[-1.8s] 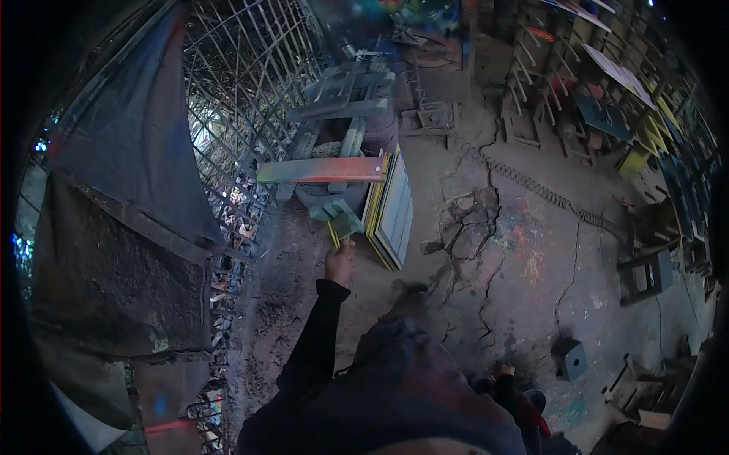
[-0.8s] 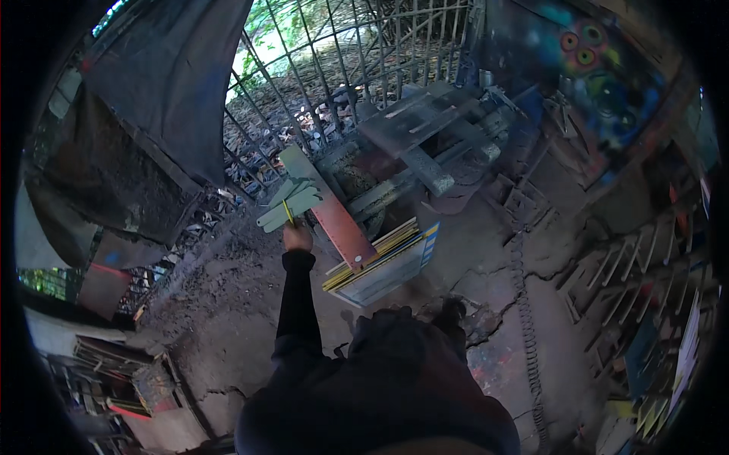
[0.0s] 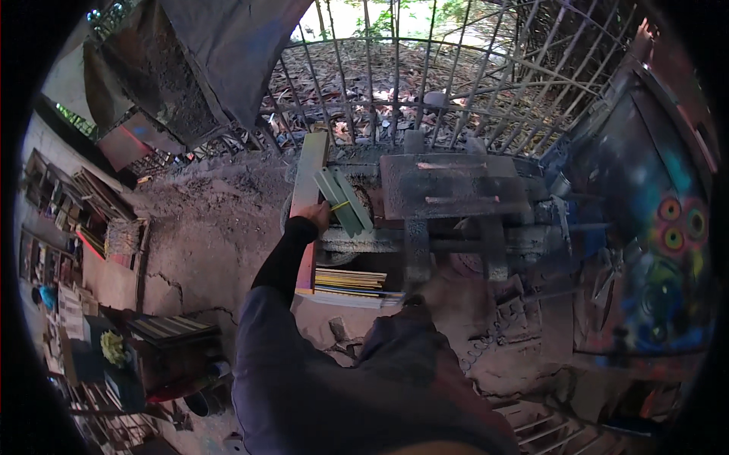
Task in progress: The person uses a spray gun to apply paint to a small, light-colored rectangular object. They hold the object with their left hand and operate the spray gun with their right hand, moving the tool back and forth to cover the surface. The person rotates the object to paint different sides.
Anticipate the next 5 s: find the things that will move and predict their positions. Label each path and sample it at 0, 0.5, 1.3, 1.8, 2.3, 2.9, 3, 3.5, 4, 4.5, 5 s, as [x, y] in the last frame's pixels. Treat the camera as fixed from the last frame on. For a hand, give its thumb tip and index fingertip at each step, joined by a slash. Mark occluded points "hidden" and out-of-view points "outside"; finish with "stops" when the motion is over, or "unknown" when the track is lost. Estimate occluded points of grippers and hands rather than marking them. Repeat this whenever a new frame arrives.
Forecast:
single green slat on a yellow stick: hidden hidden [361, 194] [359, 189] [338, 157] [459, 231] [467, 233] [487, 239] [504, 241] [539, 269] [552, 301]
red, grey and green painted plank: [306, 205] [306, 205] [306, 205] [306, 205] [306, 205] [306, 205] [306, 205] [301, 199] [280, 175] [476, 202] [469, 188]
left hand: [328, 213]/[324, 210] [322, 212]/[318, 211] [303, 209]/[296, 195] [376, 198]/[376, 196] [337, 192]/[339, 184] [388, 258]/[369, 231] [330, 249]/[296, 237] [311, 257]/[277, 256] [294, 262]/[255, 254] [410, 216]/[411, 179] [512, 322]/[543, 310]
right hand: [484, 391]/[479, 391] [495, 367]/[490, 366] [513, 342]/[508, 342] [514, 346]/[511, 346] [500, 324]/[500, 328] [461, 242]/[453, 235] [469, 244]/[461, 236] [485, 249]/[479, 241] [497, 252]/[494, 243] [529, 277]/[529, 269] [544, 306]/[542, 306]

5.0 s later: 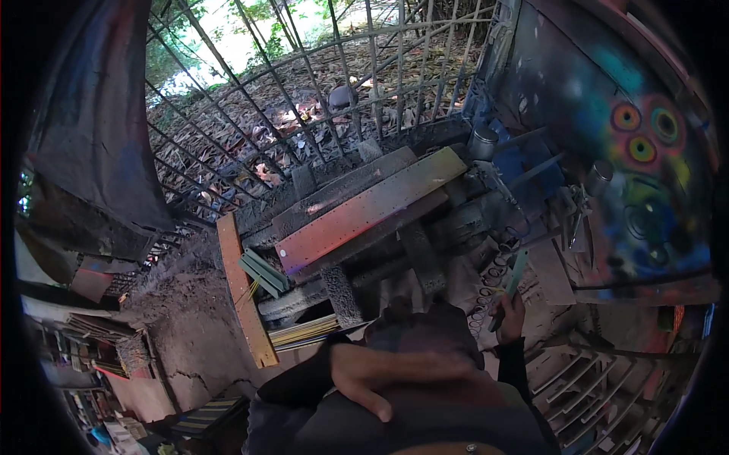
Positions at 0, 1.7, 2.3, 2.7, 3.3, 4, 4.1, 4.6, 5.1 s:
single green slat on a yellow stick: [510, 289] [542, 256] [528, 262] [517, 266] [515, 258] [507, 261] [508, 261] [507, 257] [503, 256]
left hand: [390, 410]/[454, 364] [614, 422]/[629, 401] unknown
right hand: [504, 294]/[503, 293] [534, 263]/[534, 261] [522, 270]/[522, 265] [510, 276]/[511, 272] [510, 266]/[510, 259] [502, 273]/[502, 266] [502, 272]/[502, 266] [501, 266]/[501, 261] [498, 266]/[498, 260]

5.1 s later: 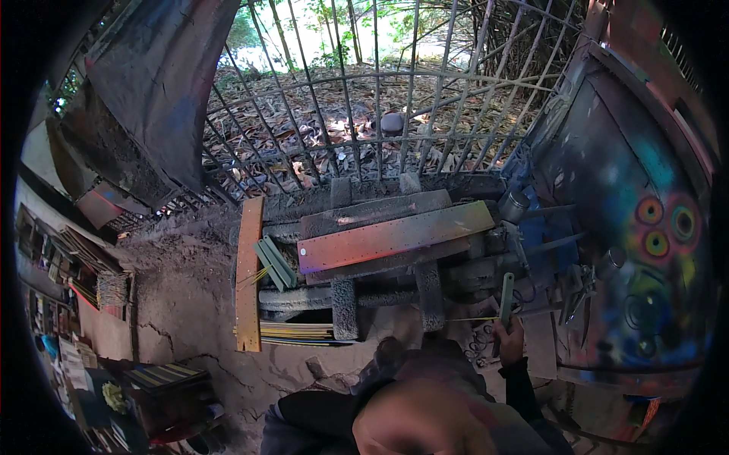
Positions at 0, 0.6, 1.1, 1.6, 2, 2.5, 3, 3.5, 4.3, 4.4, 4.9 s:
single green slat on a yellow stick: [505, 314] [504, 313] [500, 316] [499, 314] [514, 311] [509, 319] [487, 304] [495, 279] [479, 264] [480, 264] [464, 269]
right hand: [497, 322]/[498, 317] [496, 321]/[498, 315] [493, 322]/[493, 316] [494, 320]/[493, 313] [508, 325]/[507, 322] [501, 328]/[503, 324] [490, 318]/[488, 302] [506, 289]/[501, 272] [507, 256]/[512, 245] [505, 256]/[510, 246] [497, 251]/[503, 247]

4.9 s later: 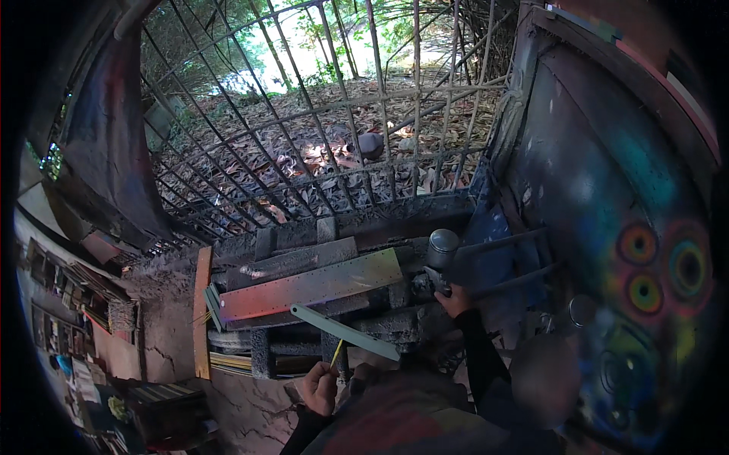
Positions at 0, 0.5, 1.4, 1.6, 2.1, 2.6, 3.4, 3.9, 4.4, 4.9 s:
single green slat on a yellow stick: [345, 332] [347, 332] [372, 312] [365, 323] [372, 322] [348, 336] [361, 362] [425, 375] [490, 355] [483, 358]
metal spray gun with paint cup: [440, 266] [438, 267] [488, 290] [486, 306] [495, 336] [475, 335] [447, 356] [449, 327] [484, 321] [484, 324]
left hand: [328, 372]/[336, 375] [329, 372]/[336, 375] [358, 359]/[368, 358] [365, 356]/[372, 358] [360, 365]/[362, 369] [331, 371]/[333, 374] [374, 386]/[390, 378] [428, 383]/[444, 367] [461, 376]/[476, 361] [467, 375]/[478, 360]
right hand: [435, 295]/[445, 289] [433, 294]/[437, 285] [470, 317]/[474, 308] [471, 329]/[473, 322] [492, 348]/[487, 345] [477, 344]/[475, 347] [421, 372]/[443, 355] [424, 373]/[430, 361] [460, 364]/[464, 353] [459, 372]/[465, 360]

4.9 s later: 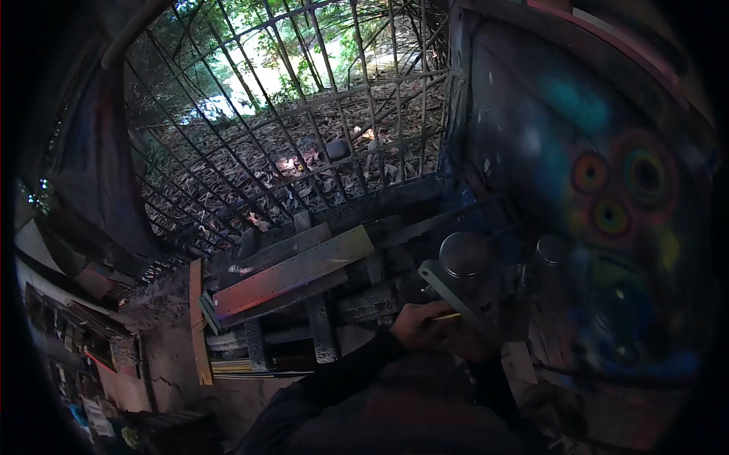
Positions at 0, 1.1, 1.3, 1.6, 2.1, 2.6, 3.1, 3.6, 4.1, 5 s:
single green slat on a yellow stick: [459, 305] [448, 284] [444, 280] [385, 261] [387, 264] [393, 258] [392, 256] [389, 256] [375, 252] [375, 280]
metal spray gun with paint cup: [458, 279] [443, 273] [443, 269] [449, 281] [453, 281] [455, 282] [451, 284] [445, 286] [447, 285] [471, 277]
left hand: [447, 325]/[455, 308] [440, 311]/[444, 304] [437, 308]/[441, 304] [402, 280]/[414, 287] [418, 284]/[424, 277] [420, 285]/[423, 284] [417, 286]/[417, 286] [412, 290]/[403, 292] [413, 287]/[397, 287] [392, 305]/[392, 315]
right hand: [444, 330]/[449, 318] [433, 320]/[435, 307] [434, 321]/[434, 306] [441, 317]/[444, 289] [442, 318]/[444, 289] [443, 319]/[445, 288] [440, 322]/[442, 291] [436, 326]/[434, 297] [438, 322]/[437, 294] [455, 314]/[459, 284]

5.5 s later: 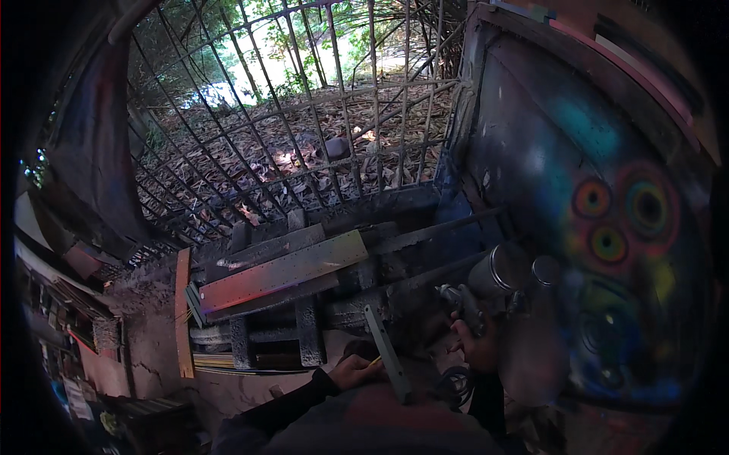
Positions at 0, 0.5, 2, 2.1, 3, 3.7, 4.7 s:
single green slat on a yellow stick: [387, 353] [382, 339] [371, 202] [371, 199] [401, 190] [393, 201] [398, 200]
metal spray gun with paint cup: [480, 291] [515, 269] [534, 274] [536, 274] [546, 246] [516, 249] [496, 258]
left hand: [378, 364]/[381, 376] [365, 361]/[379, 363] [363, 260]/[368, 261] [364, 256]/[369, 257] [392, 239]/[397, 242] [395, 230]/[407, 230] [396, 230]/[408, 231]
right hand: [458, 324]/[465, 302] [496, 299]/[495, 285] [521, 304]/[510, 293] [522, 304]/[511, 293] [526, 285]/[528, 255] [490, 289]/[498, 256] [466, 301]/[477, 272]

